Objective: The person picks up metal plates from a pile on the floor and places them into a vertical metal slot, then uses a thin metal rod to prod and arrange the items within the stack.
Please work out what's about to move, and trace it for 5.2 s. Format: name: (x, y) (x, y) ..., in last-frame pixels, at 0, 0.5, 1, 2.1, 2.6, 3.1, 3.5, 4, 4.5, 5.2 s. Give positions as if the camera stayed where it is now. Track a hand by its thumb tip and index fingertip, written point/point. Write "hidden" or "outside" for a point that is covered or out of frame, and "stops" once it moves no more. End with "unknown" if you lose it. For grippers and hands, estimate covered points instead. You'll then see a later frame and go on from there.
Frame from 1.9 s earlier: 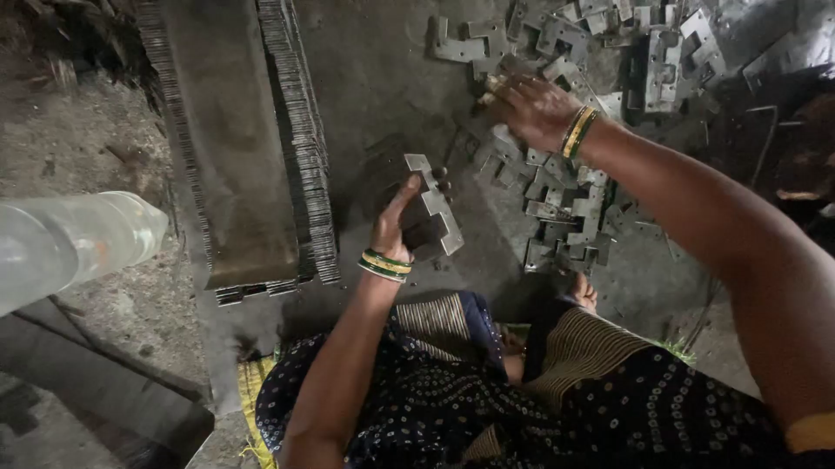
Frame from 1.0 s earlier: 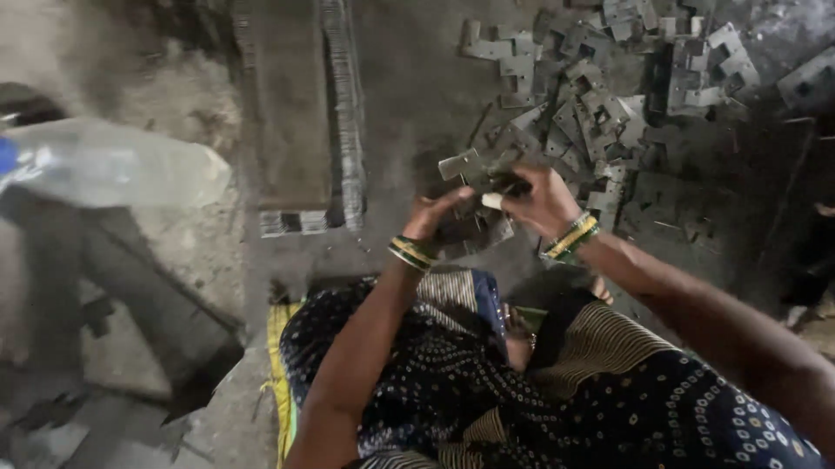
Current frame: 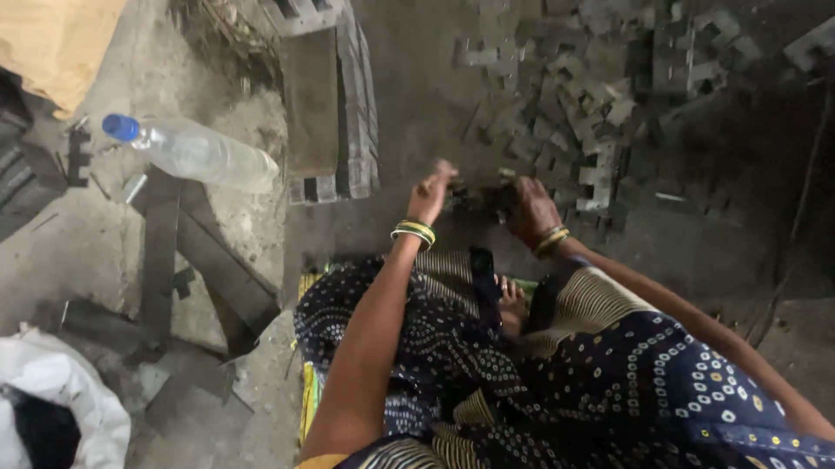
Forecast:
first bunch of notched metal plates: (480, 201) (484, 197) (503, 203) (308, 4) (314, 33) stops
narrow notched metal plate: hidden hidden hidden hidden hidden hidden hidden hidden (561, 178) (544, 160)
left hand: (451, 168)/(458, 164) (430, 166)/(455, 155) (486, 206)/(496, 180) (325, 37)/outside (514, 86)/(505, 60) (528, 131)/(517, 111) (452, 230)/(455, 207) (450, 259)/(467, 229) (537, 199)/(547, 183) (510, 169)/(508, 170)
right hand: (504, 209)/(510, 183) (501, 209)/(513, 160) (498, 210)/(509, 162) (524, 220)/(515, 186) (598, 82)/(610, 65) (599, 120)/(612, 99) (606, 165)/(626, 153) (579, 173)/(609, 155) (604, 118)/(618, 93) (618, 185)/(618, 176)

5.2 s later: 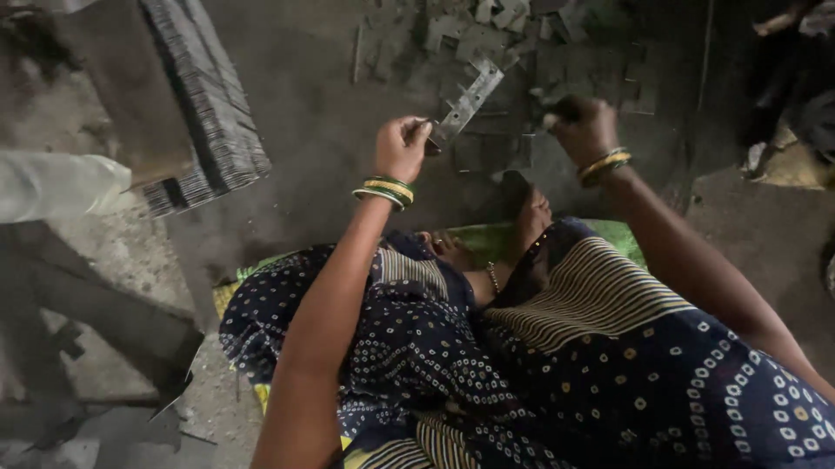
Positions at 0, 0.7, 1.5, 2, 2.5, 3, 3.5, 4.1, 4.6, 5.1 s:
narrow notched metal plate: (467, 104) (343, 172) hidden hidden hidden hidden hidden hidden hidden hidden
long thin metal tongs: (699, 111) (699, 111) (699, 111) (699, 111) (762, 73) (801, 3) (576, 82) (746, 110) (610, 110) (758, 177)
left hand: (429, 125)/(426, 124) (307, 209)/(315, 203) (84, 427)/(86, 431) (89, 317)/(114, 302) (403, 177)/(396, 171) (404, 177)/(398, 174) (407, 177)/(401, 173) (405, 178)/(401, 176) stops
right hand: (554, 118)/(553, 105) (478, 152)/(470, 125) (440, 150)/(426, 109) (529, 150)/(539, 112) (708, 145)/(730, 148) (732, 72)/(751, 67) (569, 162)/(580, 130) (691, 163)/(717, 137) (600, 195)/(613, 154) (686, 210)/(709, 176)

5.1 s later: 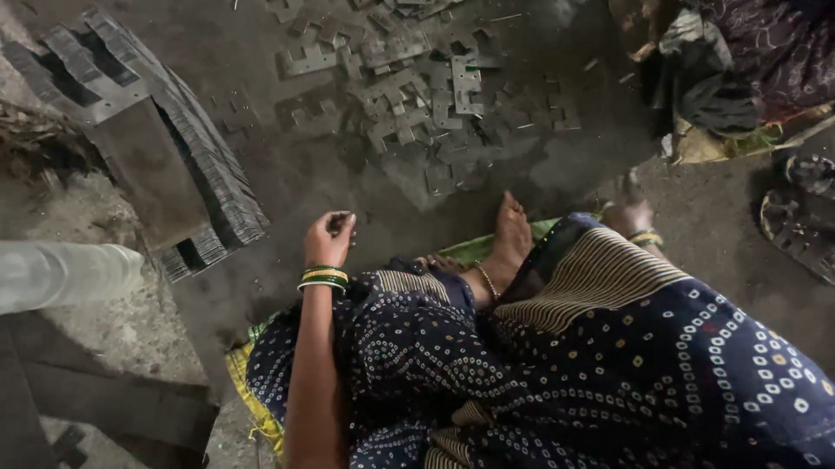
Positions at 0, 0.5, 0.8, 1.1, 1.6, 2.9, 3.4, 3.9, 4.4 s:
long thin metal tongs: (629, 146) (535, 75) (559, 25) (524, 45) outside outside (445, 5) outside (479, 100)
left hand: (352, 216)/(350, 218) (353, 218)/(349, 219) (335, 214)/(333, 216) (324, 205)/(322, 208) (312, 201)/(312, 206) (305, 200)/(303, 203) (310, 194)/(308, 195) (311, 200)/(309, 199) (317, 194)/(314, 194)
right hand: (597, 191)/(606, 160) (548, 152)/(559, 128) (543, 81)/(553, 68) (521, 100)/(530, 93) outside (421, 53)/(424, 43) (474, 66)/(480, 49) outside (531, 198)/(540, 176)

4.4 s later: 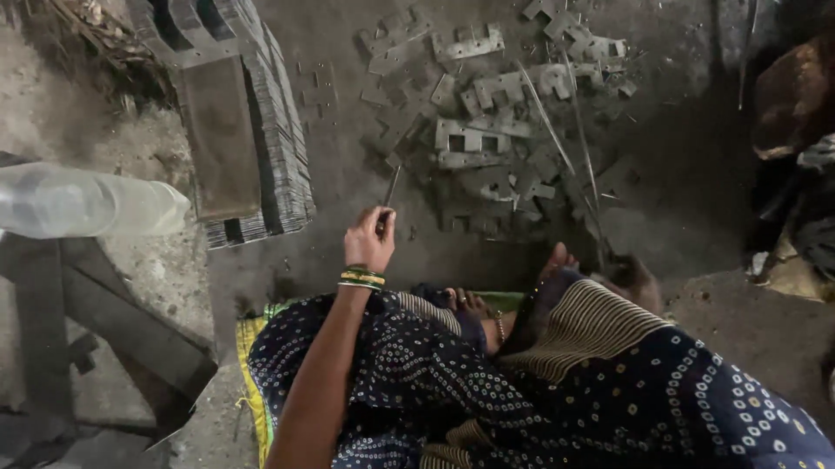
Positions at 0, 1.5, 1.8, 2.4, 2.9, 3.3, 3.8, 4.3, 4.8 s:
long thin metal tongs: (577, 169) (641, 165) stops
second bunch of notched metal plates: hidden (483, 138) (475, 156) (427, 152) (415, 163) (417, 172) (429, 171) (430, 180) (422, 171)
left hand: (391, 212)/(388, 211) (463, 97)/(483, 118) (473, 108)/(490, 125) (413, 128)/(425, 129) (415, 138)/(410, 139) (404, 142)/(412, 142) (424, 145)/(422, 146) (429, 163)/(423, 161) (415, 148)/(426, 142)
right hand: (596, 278)/(611, 258) (563, 79)/(560, 56) (557, 95)/(544, 85) (528, 141)/(526, 124) (494, 139)/(480, 117) (493, 134)/(479, 111) (554, 90)/(538, 70) (517, 117)/(480, 94) (486, 163)/(477, 139)

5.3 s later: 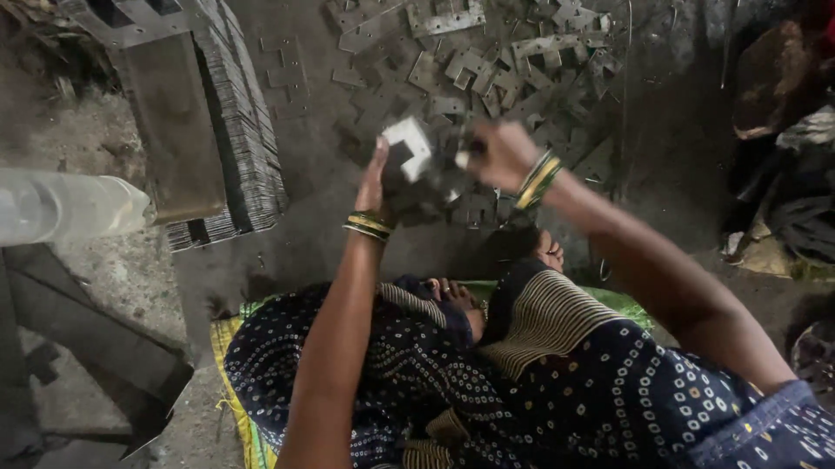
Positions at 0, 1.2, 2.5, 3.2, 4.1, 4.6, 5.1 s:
second bunch of notched metal plates: (415, 172) (409, 200) (434, 202) (439, 202) (422, 191) (404, 199) (413, 194)
left hand: (376, 144)/(390, 136) (383, 178)/(384, 177) (428, 179)/(435, 178) (424, 181)/(427, 177) (413, 183)/(432, 183) (408, 202)/(421, 199) (405, 189)/(420, 184)
right hand: (468, 162)/(469, 144) (479, 168)/(486, 124) (543, 138)/(503, 113) (556, 161)/(532, 145) (520, 179)/(522, 155) (496, 80)/(504, 43) (522, 109)/(521, 77)

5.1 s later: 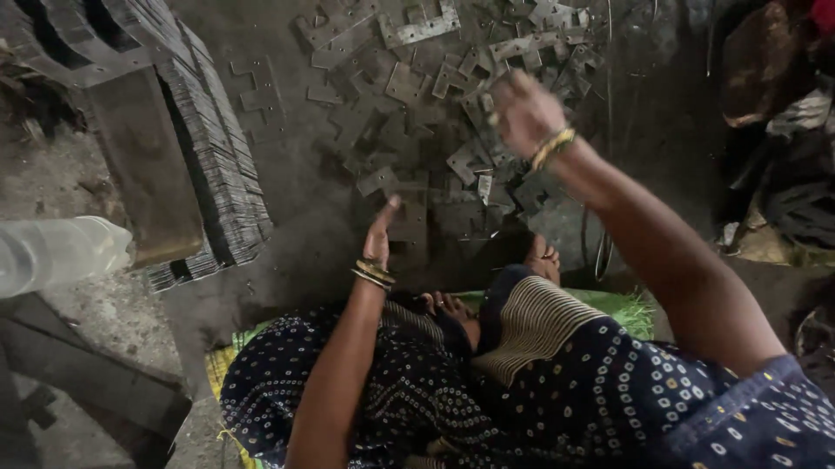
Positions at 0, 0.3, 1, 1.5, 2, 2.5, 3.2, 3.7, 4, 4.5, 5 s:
second bunch of notched metal plates: (398, 212) (391, 218) (399, 218) (405, 223) (408, 218) (412, 229) (410, 229) (409, 235) (411, 238) (407, 239) (410, 232)
left hand: (390, 208)/(405, 201) (391, 220)/(404, 217) (401, 224)/(416, 222) (391, 216)/(406, 209) (400, 215)/(415, 213) (392, 221)/(408, 213) (405, 222)/(416, 225) (398, 220)/(411, 224) (394, 222)/(411, 222) (397, 222)/(412, 216) (386, 223)/(407, 204)
right hand: (499, 123)/(496, 92) (535, 83)/(523, 32) (542, 78)/(522, 40) (486, 177)/(465, 169) (513, 107)/(511, 83) (536, 116)/(523, 87) (524, 119)/(507, 78) (572, 68)/(564, 55) (582, 44)/(577, 24) (505, 104)/(511, 97) (487, 130)/(499, 93)

